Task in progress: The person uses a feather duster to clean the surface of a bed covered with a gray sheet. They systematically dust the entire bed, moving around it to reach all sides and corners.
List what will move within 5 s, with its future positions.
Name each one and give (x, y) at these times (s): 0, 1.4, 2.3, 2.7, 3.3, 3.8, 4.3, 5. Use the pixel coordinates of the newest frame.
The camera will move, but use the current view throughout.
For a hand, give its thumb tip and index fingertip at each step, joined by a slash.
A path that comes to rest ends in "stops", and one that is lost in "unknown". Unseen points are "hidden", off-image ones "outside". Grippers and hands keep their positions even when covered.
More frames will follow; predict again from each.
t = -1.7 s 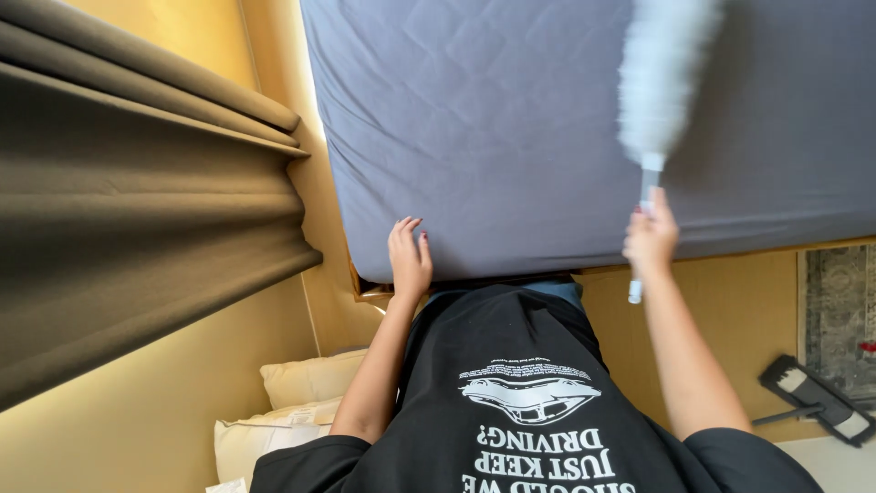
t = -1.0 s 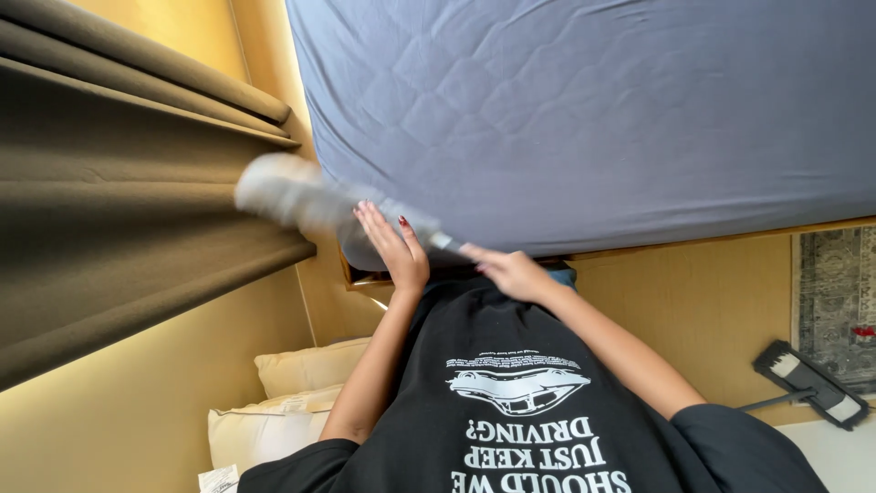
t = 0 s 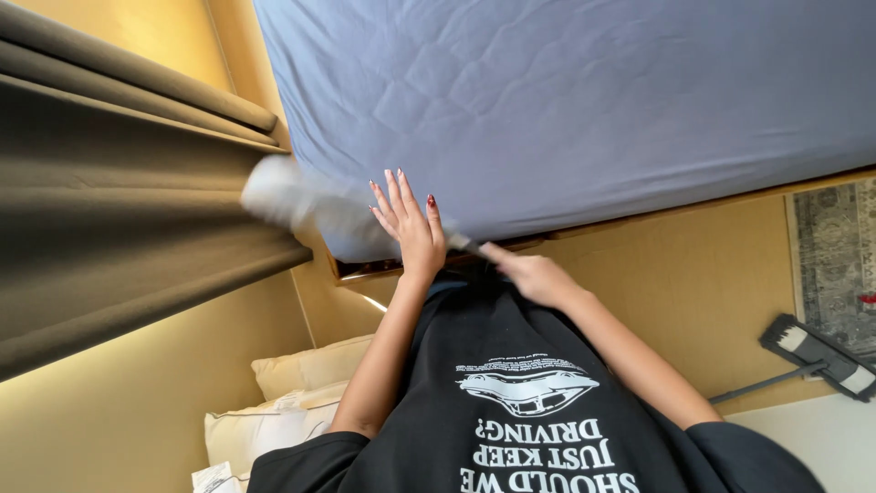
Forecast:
white fluffy feather duster: (359, 219) (659, 130) (581, 175) (277, 104) (479, 141) (216, 3) (560, 118) outside
left hand: (431, 202)/(400, 175) (353, 244)/(330, 222) (316, 180)/(310, 146) (293, 142)/(292, 108) (193, 31)/outside (219, 38)/outside (264, 53)/(271, 5) outside
right hand: (504, 267)/(485, 245) (594, 186)/(599, 171) (517, 228)/(527, 215) (303, 210)/(306, 205) (397, 192)/(420, 183) (252, 122)/(252, 122) (505, 150)/(483, 148) outside

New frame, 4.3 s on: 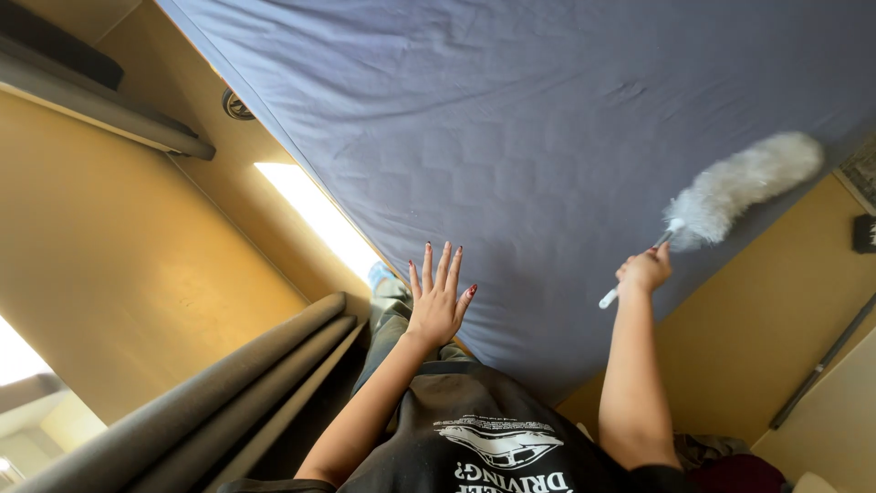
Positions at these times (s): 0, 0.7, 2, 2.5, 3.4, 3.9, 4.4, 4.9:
white fluffy feather duster: (712, 203) (325, 112) (412, 106) (577, 147) (596, 138) (444, 51) (315, 10) (236, 8)
left hand: (473, 289)/(456, 248) (301, 155)/(290, 120) (355, 201)/(340, 170) (357, 217)/(341, 184) (366, 205)/(349, 168) (345, 157)/(338, 119) (249, 69)/(234, 32) (261, 58)/(249, 21)
right hand: (666, 244)/(648, 253) (381, 206)/(374, 190) (434, 197)/(427, 184) (539, 207)/(535, 206) (558, 214)/(578, 197) (423, 142)/(420, 138) (357, 115)/(354, 91) (291, 102)/(285, 88)

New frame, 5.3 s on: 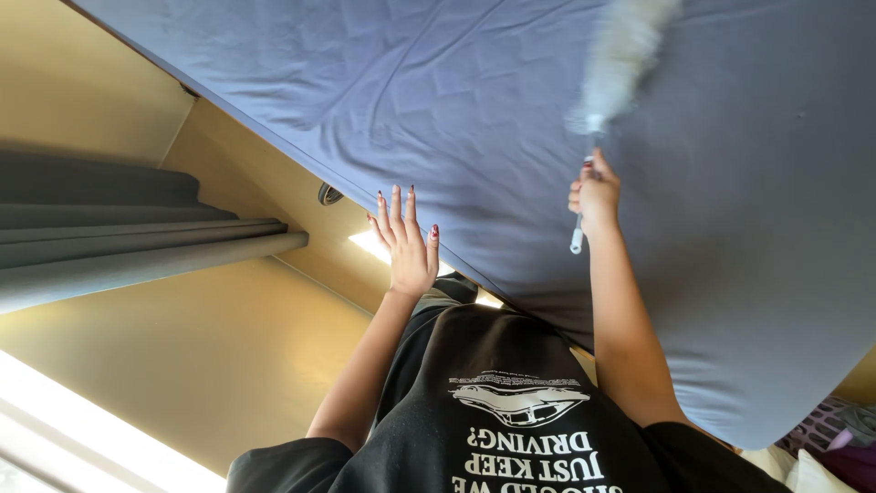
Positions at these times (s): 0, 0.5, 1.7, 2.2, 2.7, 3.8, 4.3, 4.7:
white fluffy feather duster: (610, 85) (318, 225) (491, 53) outside outside outside (336, 251) (493, 87)
left hand: (435, 228)/(409, 193) (405, 230)/(374, 199) (544, 206)/(527, 170) (594, 153)/(580, 116) (595, 159)/(587, 119) (532, 208)/(512, 169) (505, 263)/(488, 226) (456, 267)/(420, 251)
right hand: (574, 170)/(572, 151) (429, 266)/(411, 250) (555, 137)/(540, 119) (828, 112)/(809, 113) (645, 15)/outside (599, 100)/(593, 74) (439, 249)/(420, 235) (502, 187)/(495, 177)

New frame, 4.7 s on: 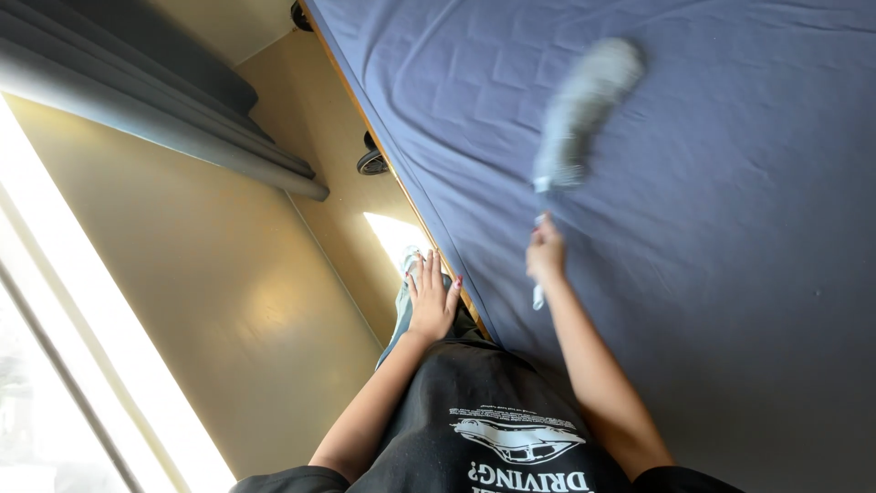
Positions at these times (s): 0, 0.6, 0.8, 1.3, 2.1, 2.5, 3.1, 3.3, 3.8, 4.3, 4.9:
white fluffy feather duster: (565, 144) (357, 151) (382, 85) (712, 144) (601, 17) outside outside outside outside outside outside
left hand: (461, 282)/(434, 253) (412, 206)/(416, 207) (431, 156)/(434, 150) (464, 140)/(476, 131) (407, 132)/(419, 134) (409, 111)/(419, 117) (394, 70)/(401, 63) (393, 64)/(399, 55) (397, 62)/(403, 55) (374, 48)/(380, 41) (374, 70)/(379, 59)
right hand: (532, 232)/(529, 221) (429, 256)/(424, 225) (440, 222)/(441, 187) (633, 228)/(647, 212) (581, 130)/(573, 128) (517, 86)/(513, 94) (556, 10)/outside (579, 3)/(577, 4) outside outside outside

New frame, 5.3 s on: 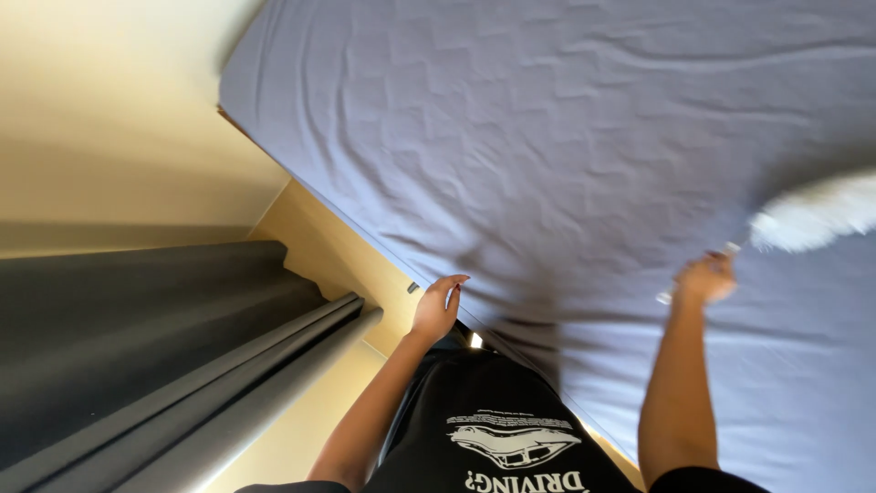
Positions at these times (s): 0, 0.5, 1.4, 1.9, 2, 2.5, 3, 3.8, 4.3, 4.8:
white fluffy feather duster: (801, 219) (338, 315) (547, 290) outside outside (651, 398) outside (660, 454) outside outside
left hand: (457, 288)/(465, 278) (522, 368)/(526, 356) (521, 363)/(524, 346) (550, 375)/(548, 352) (566, 392)/(563, 367) (619, 481)/(616, 438) (610, 452)/(600, 427) (666, 484)/(648, 447) outside/(712, 483) outside
right hand: (721, 250)/(707, 251) (455, 338)/(438, 323) (561, 408)/(573, 388) outside outside outside/(678, 488) outside outside outside outside

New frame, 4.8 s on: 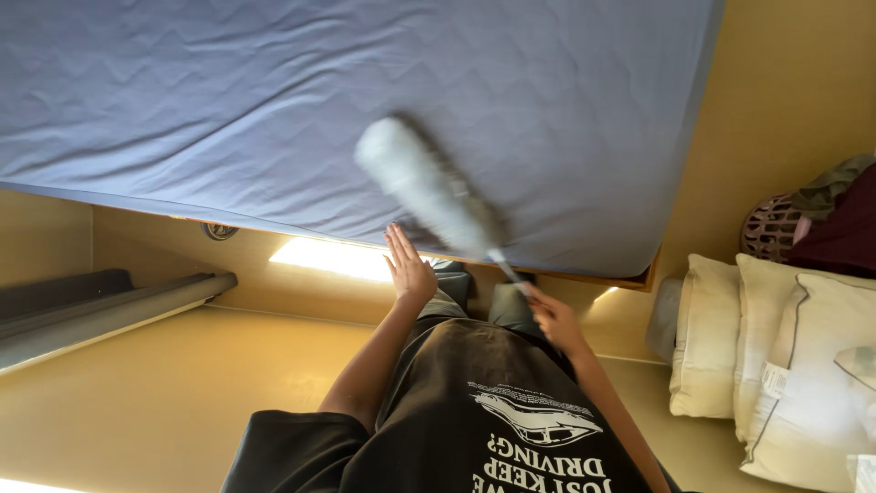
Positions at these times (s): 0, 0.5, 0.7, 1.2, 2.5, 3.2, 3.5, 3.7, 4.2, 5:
white fluffy feather duster: (454, 216) (791, 172) (613, 172) (570, 177) (616, 180) (626, 14) (618, 186) outside outside outside
left hand: (425, 263)/(394, 227) (528, 270)/(492, 243) (581, 284)/(540, 258) (568, 278)/(539, 256) (638, 236)/(591, 235) (650, 227)/(599, 235) (636, 205)/(596, 226) (647, 168)/(614, 187) (713, 83)/(676, 98) (703, 80)/(656, 87)
right hand: (536, 312)/(530, 281) (726, 279)/(732, 258) (678, 274)/(675, 249) (689, 217)/(671, 199) (757, 171)/(738, 169) (710, 93)/(694, 73) (732, 113)/(701, 122) outside outside outside

